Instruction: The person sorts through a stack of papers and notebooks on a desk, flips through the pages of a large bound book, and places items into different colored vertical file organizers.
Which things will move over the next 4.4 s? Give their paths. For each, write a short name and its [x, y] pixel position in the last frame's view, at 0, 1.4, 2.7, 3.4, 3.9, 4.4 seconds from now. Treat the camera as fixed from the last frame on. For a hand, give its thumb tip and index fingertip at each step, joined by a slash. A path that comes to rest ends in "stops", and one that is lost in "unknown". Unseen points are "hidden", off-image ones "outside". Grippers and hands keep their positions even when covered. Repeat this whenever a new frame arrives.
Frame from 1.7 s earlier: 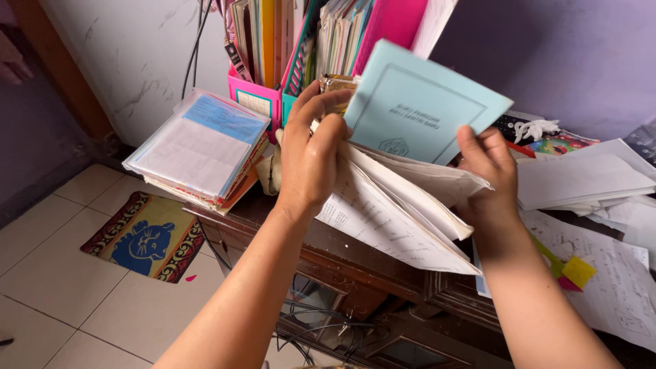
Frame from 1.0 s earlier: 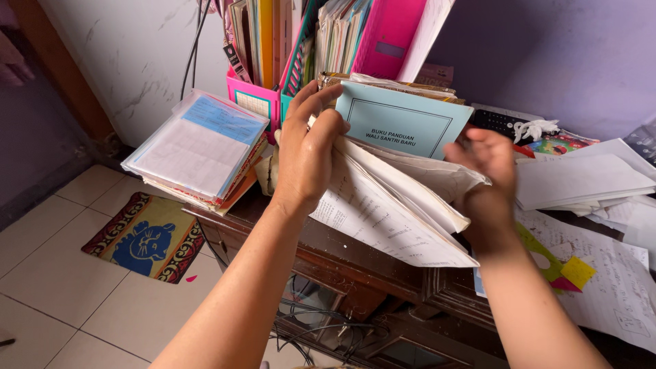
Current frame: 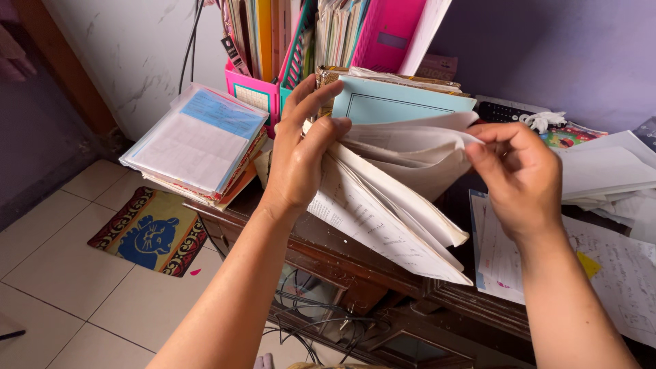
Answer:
stack of papers with brown hardcover book: [390, 184] [383, 181] [377, 169] [376, 157] [391, 155] [392, 163]
left hand: [338, 124]/[340, 87] [321, 94]/[320, 88] [348, 148]/[337, 121] [344, 145]/[334, 118] [368, 170]/[360, 143] [361, 171]/[329, 132]
right hand: [470, 140]/[471, 137] [386, 191]/[415, 158] [399, 177]/[399, 164] [425, 178]/[431, 185] [419, 187]/[415, 156] [431, 171]/[435, 132]

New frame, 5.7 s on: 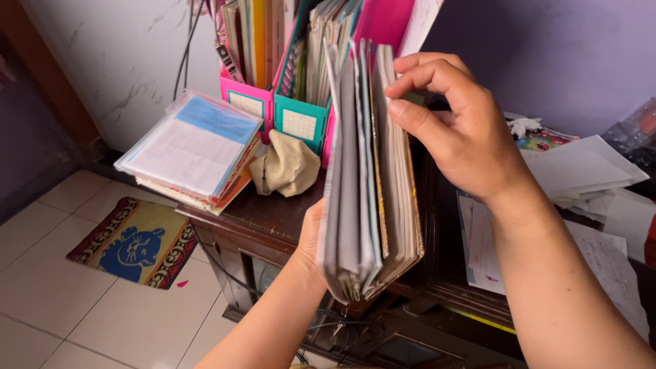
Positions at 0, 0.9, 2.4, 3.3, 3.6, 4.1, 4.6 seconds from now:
stack of papers with brown hardcover book: [369, 179] [378, 230] [344, 237] [310, 218] [300, 221] [308, 224] [308, 221]
light blue booklet: [367, 179] [338, 213] hidden hidden hidden hidden hidden
left hand: [347, 187]/[376, 184] [348, 211]/[377, 204] [320, 227]/[354, 214] [321, 223]/[350, 228] [308, 214]/[343, 214] [311, 197]/[346, 191] [318, 201]/[353, 193]
right hand: [402, 108]/[399, 98] [418, 152]/[382, 128] [384, 310]/[364, 281] [323, 243]/[319, 251] [331, 234]/[360, 194] [338, 231]/[383, 162] [329, 226]/[381, 167]

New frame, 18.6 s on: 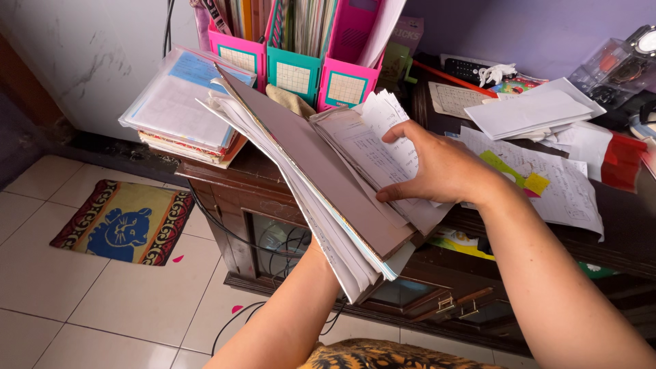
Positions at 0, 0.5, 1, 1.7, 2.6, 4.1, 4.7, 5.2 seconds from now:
stack of papers with brown hardcover book: [333, 179] [334, 179] [339, 179] [341, 176] [396, 143] [383, 104] [383, 99] [373, 79]
light blue booklet: hidden hidden [370, 252] [364, 238] [458, 145] hidden hidden hidden
right hand: [380, 203]/[391, 138] [381, 203]/[397, 133] [429, 202]/[379, 123] [386, 126]/[386, 143] [425, 110]/[421, 111] [412, 118]/[397, 97] [408, 120]/[399, 93] [450, 19]/[389, 33]

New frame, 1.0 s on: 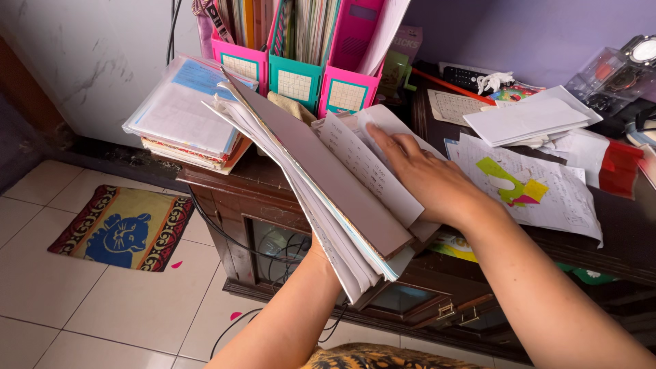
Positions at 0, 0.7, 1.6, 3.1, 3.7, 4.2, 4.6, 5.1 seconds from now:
stack of papers with brown hardcover book: [338, 184] [341, 181] [394, 150] [382, 112] [382, 106] [372, 87] [337, 69] outside
light blue booklet: [369, 256] [363, 243] [455, 152] hidden hidden hidden [335, 69] hidden
left hand: [347, 167]/[380, 152] [332, 165]/[369, 158] [349, 160]/[364, 166] [341, 136]/[326, 110] [336, 139]/[330, 118] [316, 107]/[339, 109] [324, 71]/[370, 68] [295, 38]/[347, 37]
right hand: [427, 207]/[378, 129] [385, 133]/[384, 149] [423, 117]/[419, 119] [410, 125]/[395, 105] [406, 127]/[398, 101] [446, 30]/[387, 43] [397, 22]/[358, 46] outside

